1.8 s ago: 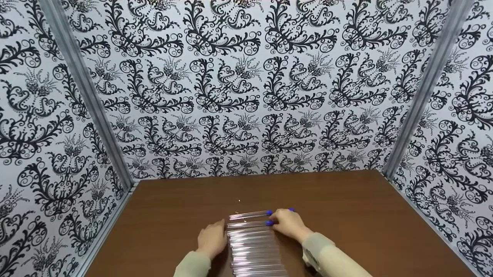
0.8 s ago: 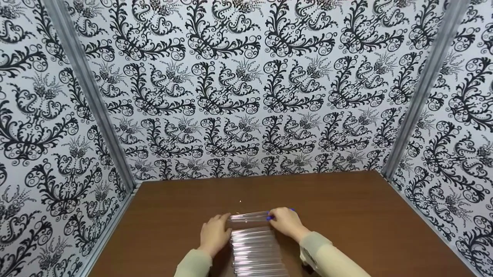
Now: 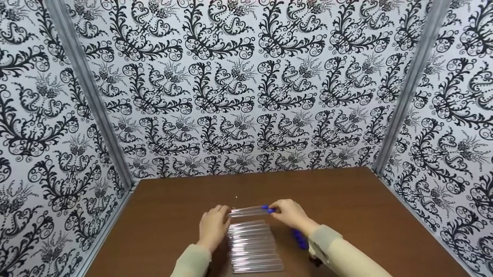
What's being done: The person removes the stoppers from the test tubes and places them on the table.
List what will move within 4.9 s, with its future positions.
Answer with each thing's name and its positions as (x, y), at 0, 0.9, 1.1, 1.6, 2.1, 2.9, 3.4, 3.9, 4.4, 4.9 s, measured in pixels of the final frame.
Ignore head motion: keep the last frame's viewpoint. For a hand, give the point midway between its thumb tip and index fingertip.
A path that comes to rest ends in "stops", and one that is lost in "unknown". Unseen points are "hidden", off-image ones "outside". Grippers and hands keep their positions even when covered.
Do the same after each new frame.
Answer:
blue stopper: (270, 211) (275, 214) (275, 214) (274, 215) (275, 214) (274, 212) (275, 210) (275, 209) (285, 206) (287, 199)
right hand: (272, 214) (278, 217) (279, 217) (278, 218) (279, 218) (275, 214) (276, 212) (277, 211) (284, 208) (287, 201)

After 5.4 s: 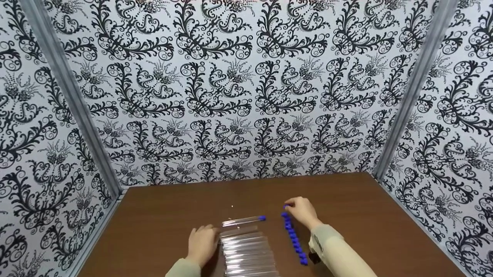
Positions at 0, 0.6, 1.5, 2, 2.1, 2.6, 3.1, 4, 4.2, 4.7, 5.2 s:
clear test tube: (242, 221) (242, 221) (242, 221) (242, 221) (242, 221) (242, 221) (243, 221) (244, 219) (247, 222) (249, 229) (251, 232)
blue stopper: (262, 219) (262, 219) (262, 219) (262, 219) (262, 219) (262, 219) (262, 219) (267, 217) (270, 219) (271, 225) (274, 229)
right hand: (286, 208) (286, 208) (287, 211) (285, 210) (283, 210) (269, 218) (265, 223) (268, 221) (271, 221) (271, 228) (276, 233)

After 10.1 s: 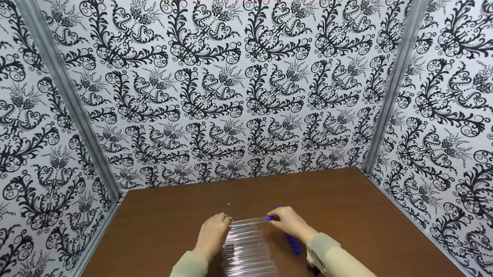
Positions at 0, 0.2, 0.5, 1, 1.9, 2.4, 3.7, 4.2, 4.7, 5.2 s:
clear test tube: (248, 221) (249, 221) (249, 221) (248, 221) (248, 218) (248, 217) (241, 215) (239, 218) stops
blue stopper: (269, 218) (269, 219) (271, 218) (269, 217) (269, 213) (270, 212) (277, 203) stops
left hand: (229, 226) (229, 225) (231, 226) (230, 227) (228, 224) (227, 224) (222, 224) (219, 227) stops
right hand: (271, 221) (271, 222) (272, 222) (271, 220) (270, 215) (270, 215) (278, 206) (282, 203) stops

